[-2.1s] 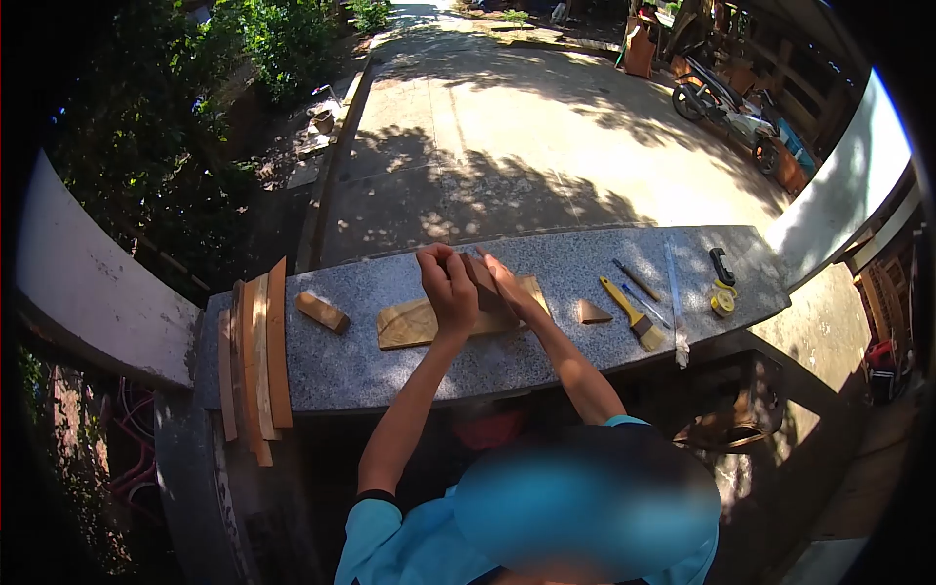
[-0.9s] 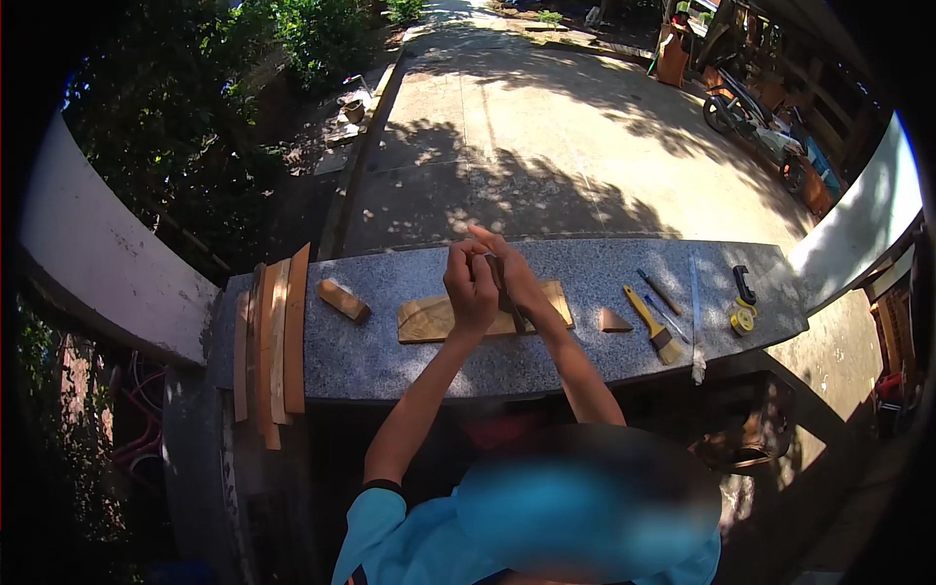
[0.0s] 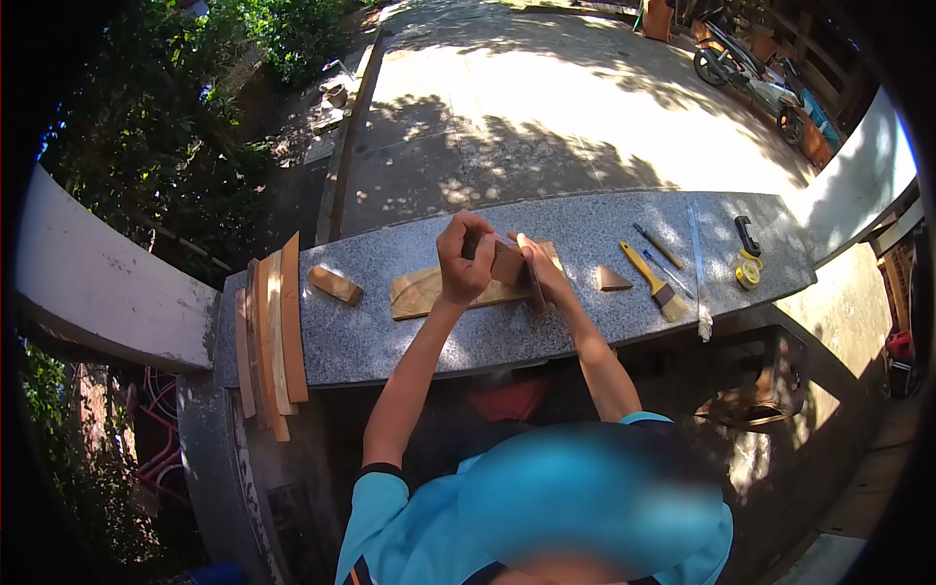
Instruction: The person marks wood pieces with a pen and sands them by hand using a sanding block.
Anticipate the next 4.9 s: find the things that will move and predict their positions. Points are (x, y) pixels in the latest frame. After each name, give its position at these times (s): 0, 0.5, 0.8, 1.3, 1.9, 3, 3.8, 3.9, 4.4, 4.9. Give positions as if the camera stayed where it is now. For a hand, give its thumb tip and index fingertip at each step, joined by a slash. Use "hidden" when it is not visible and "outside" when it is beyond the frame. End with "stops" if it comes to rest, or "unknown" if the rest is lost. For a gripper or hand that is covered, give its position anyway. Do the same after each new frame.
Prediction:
dark brown wood block: (502, 262) (514, 266) (521, 264) (523, 247) (531, 257) (494, 273) (485, 280) (477, 275) (475, 286) (481, 283)
folded sandpaper: (534, 284) (541, 288) (591, 273) (678, 274) hidden (683, 274) stops
yellow-handled paintbrush: (655, 284) (655, 284) (655, 284) (655, 284) (641, 243) (520, 218) (458, 263) (518, 239) (482, 255) (475, 255)
left hand: (488, 235)/(487, 235) (502, 236)/(505, 234) (494, 242)/(509, 230) (513, 256)/(524, 228) (513, 288)/(504, 250) (468, 304)/(448, 272) (443, 291)/(435, 259) (437, 296)/(434, 262) (457, 306)/(442, 275) (459, 305)/(443, 274)
right hand: (519, 231)/(501, 230) (523, 241)/(507, 235) (602, 210)/(599, 229) (689, 242)/(691, 235) (646, 234)/(644, 224) (515, 223)/(521, 209) (460, 257)/(466, 252) (514, 231)/(517, 227) (475, 242)/(485, 245) (471, 241)/(477, 239)

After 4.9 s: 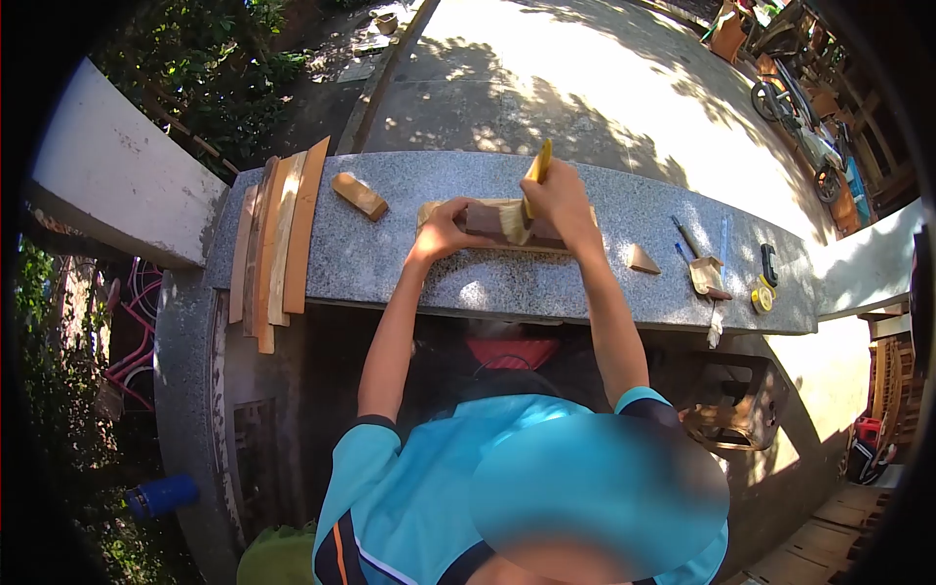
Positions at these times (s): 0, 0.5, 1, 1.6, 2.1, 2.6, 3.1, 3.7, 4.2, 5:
dark brown wood block: (519, 227) (533, 229) (526, 228) (517, 227) (516, 229) (519, 222) (544, 192) (545, 175) (568, 192) (561, 193)
yellow-handled paintbrush: (529, 195) (491, 199) (583, 184) (634, 253) (640, 252) (616, 245) (583, 196) (594, 229) (658, 111) (633, 200)
left hand: (491, 243)/(481, 209) (491, 244)/(482, 208) (491, 245)/(488, 207) (484, 239)/(481, 203) (476, 239)/(478, 206) (492, 214)/(483, 172) (520, 160)/(529, 132) (538, 119)/(552, 126) (547, 112)/(597, 157) (578, 138)/(588, 149)
right hand: (529, 180)/(534, 180) (492, 189)/(493, 189) (602, 164)/(599, 166) (644, 229)/(644, 233) (656, 231)/(654, 236) (632, 234)/(620, 236) (590, 194)/(593, 198) (586, 228)/(591, 231) (640, 107)/(651, 117) (621, 220)/(614, 212)

